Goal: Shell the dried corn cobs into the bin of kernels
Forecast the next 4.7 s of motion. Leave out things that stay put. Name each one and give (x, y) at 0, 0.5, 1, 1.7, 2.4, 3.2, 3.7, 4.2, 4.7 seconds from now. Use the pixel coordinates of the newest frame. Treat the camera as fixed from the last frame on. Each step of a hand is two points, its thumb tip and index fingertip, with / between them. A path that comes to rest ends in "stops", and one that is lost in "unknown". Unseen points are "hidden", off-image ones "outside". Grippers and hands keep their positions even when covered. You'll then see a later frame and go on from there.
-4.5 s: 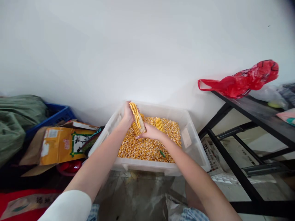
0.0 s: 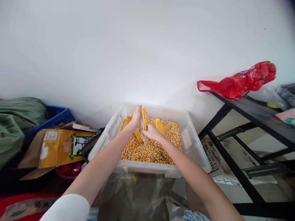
dried corn cob: (144, 124) (143, 123) (144, 126) (144, 127) (146, 129) (144, 131) (144, 132) (147, 133) (148, 133)
left hand: (140, 104)/(142, 110) (139, 105)/(142, 109) (142, 107)/(145, 112) (144, 107)/(147, 113) (147, 109)/(150, 115) unknown
right hand: (138, 130)/(140, 126) (137, 131)/(140, 127) (140, 132)/(141, 130) (143, 126)/(143, 129) (145, 123)/(146, 127) (146, 123)/(146, 127) (148, 119)/(146, 127) (152, 116)/(150, 127) (153, 115)/(148, 122)

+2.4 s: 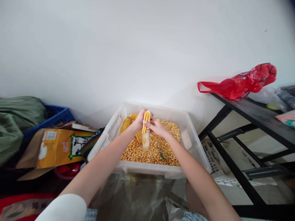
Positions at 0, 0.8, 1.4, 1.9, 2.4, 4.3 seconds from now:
right hand: (145, 123)/(146, 128) (147, 123)/(146, 128) (149, 120)/(147, 127) (152, 117)/(150, 128) stops

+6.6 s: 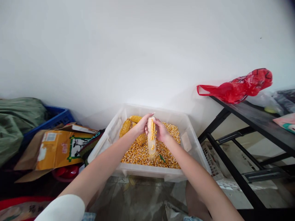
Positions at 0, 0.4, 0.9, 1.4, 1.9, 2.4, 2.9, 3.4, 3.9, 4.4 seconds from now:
left hand: (152, 115)/(156, 125) (153, 116)/(159, 124) (153, 117)/(158, 121) (151, 115)/(156, 121) (152, 115)/(154, 121) (148, 111)/(153, 119) (147, 110)/(151, 118) (146, 115)/(148, 118) (146, 115)/(149, 119) (150, 112)/(152, 119)
right hand: (153, 120)/(148, 125) (149, 120)/(149, 127) (149, 122)/(146, 129) (148, 123)/(147, 127) (150, 120)/(146, 127) (147, 119)/(143, 122) (149, 119)/(145, 122) (149, 121)/(145, 123) (148, 121)/(144, 121) (151, 121)/(146, 125)

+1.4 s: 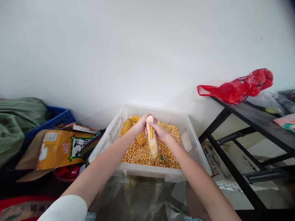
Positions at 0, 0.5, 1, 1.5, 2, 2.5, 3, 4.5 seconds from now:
left hand: (152, 115)/(157, 121) (152, 115)/(154, 121) (148, 111)/(153, 119) (148, 110)/(152, 118) (146, 115)/(149, 118) (146, 115)/(149, 119) (150, 112)/(152, 119) (145, 110)/(146, 116)
right hand: (148, 123)/(147, 127) (150, 120)/(146, 127) (147, 119)/(144, 122) (150, 119)/(145, 122) (149, 121)/(145, 123) (148, 121)/(144, 121) (152, 121)/(147, 125) (147, 123)/(144, 121)

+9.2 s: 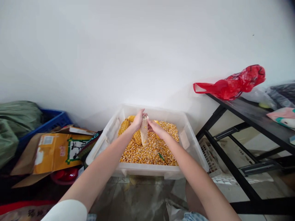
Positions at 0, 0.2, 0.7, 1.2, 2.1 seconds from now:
dried corn cob: (144, 130) (145, 132) (140, 125) stops
left hand: (144, 109)/(146, 118) (144, 109)/(147, 118) (131, 103)/(136, 111) (129, 103)/(133, 110) (129, 101)/(132, 110)
right hand: (147, 120)/(142, 126) (144, 123)/(142, 128) (141, 135)/(142, 136) (144, 143)/(139, 133) (141, 139)/(139, 137)

